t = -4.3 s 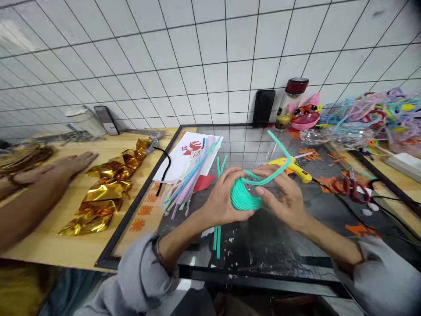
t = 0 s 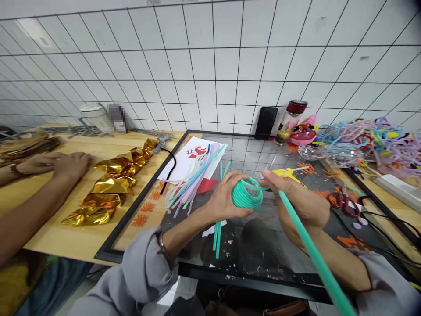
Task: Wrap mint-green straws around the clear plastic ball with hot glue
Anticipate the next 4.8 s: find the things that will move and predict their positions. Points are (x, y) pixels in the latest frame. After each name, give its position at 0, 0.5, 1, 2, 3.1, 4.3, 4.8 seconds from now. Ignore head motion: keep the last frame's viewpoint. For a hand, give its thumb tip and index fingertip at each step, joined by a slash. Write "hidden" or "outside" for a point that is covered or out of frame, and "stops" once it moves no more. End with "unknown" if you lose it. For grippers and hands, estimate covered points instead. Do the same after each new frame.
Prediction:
clear plastic ball wrapped in mint-green straws: (247, 194) (238, 192) (237, 189) (241, 195) (243, 196) stops
yellow hot glue gun: (287, 175) (287, 175) (287, 175) (283, 174) (280, 173) stops

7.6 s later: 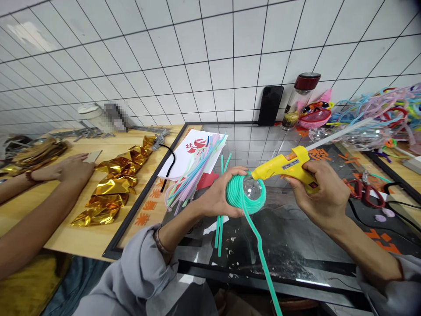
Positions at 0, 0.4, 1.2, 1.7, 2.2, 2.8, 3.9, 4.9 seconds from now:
yellow hot glue gun: (287, 167) (287, 166) (287, 166) (295, 160) (285, 160) (284, 161) (289, 163) (289, 163)
right hand: (287, 176)/(296, 171) (288, 175)/(296, 171) (288, 177)/(295, 171) (290, 171)/(299, 165) (286, 165)/(293, 164) (283, 166)/(287, 153) (268, 203)/(255, 200) (265, 207)/(254, 206)

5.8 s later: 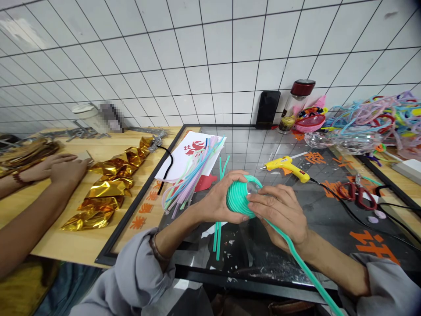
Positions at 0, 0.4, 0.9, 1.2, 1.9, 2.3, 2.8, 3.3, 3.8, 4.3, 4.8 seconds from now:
left hand: (247, 222)/(248, 184) (247, 222)/(248, 185) (248, 220)/(252, 180) (248, 221)/(253, 185) (248, 219)/(248, 188) (248, 219)/(251, 185) (247, 219)/(249, 190) (250, 221)/(248, 189) (248, 218)/(244, 186) (247, 213)/(246, 188) (243, 202)/(245, 190)
right hand: (259, 210)/(248, 210) (259, 210)/(247, 209) (257, 211)/(246, 209) (257, 211)/(246, 209) (257, 210)/(246, 208) (257, 211)/(246, 207) (256, 210)/(247, 208) (252, 215)/(246, 206) (260, 206)/(252, 205) (258, 202)/(254, 204) (256, 198)/(255, 200)

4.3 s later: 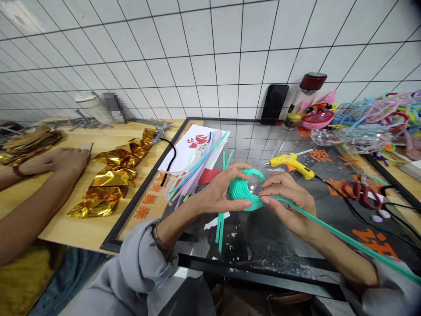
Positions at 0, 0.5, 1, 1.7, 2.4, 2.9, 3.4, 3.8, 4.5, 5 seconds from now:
left hand: (250, 207)/(250, 183) (247, 196)/(249, 184) stops
right hand: (262, 196)/(259, 198) (260, 193)/(259, 194) (258, 193)/(259, 196) (261, 190)/(266, 190) (257, 193)/(264, 189) (264, 172)/(264, 163) (254, 180)/(268, 179) (256, 184)/(270, 182) (256, 181)/(251, 169) (257, 179)/(248, 172)

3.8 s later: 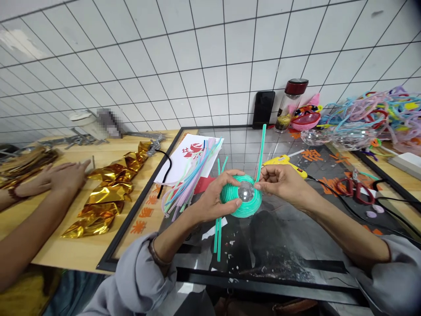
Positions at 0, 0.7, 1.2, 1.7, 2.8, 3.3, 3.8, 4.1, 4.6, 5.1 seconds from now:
left hand: (241, 203)/(240, 188) (241, 202)/(240, 188) (242, 201)/(240, 187) (247, 220)/(240, 183) (247, 216)/(241, 183) (248, 216)/(242, 183) (247, 214)/(242, 183) stops
right hand: (249, 189)/(263, 186) (249, 186)/(245, 174) (250, 184)/(242, 178) (261, 181)/(254, 179) (254, 182)/(241, 173) (256, 180)/(246, 176) (253, 188)/(244, 174) (250, 188)/(238, 177) (256, 183)/(245, 174) (255, 185)/(245, 174)

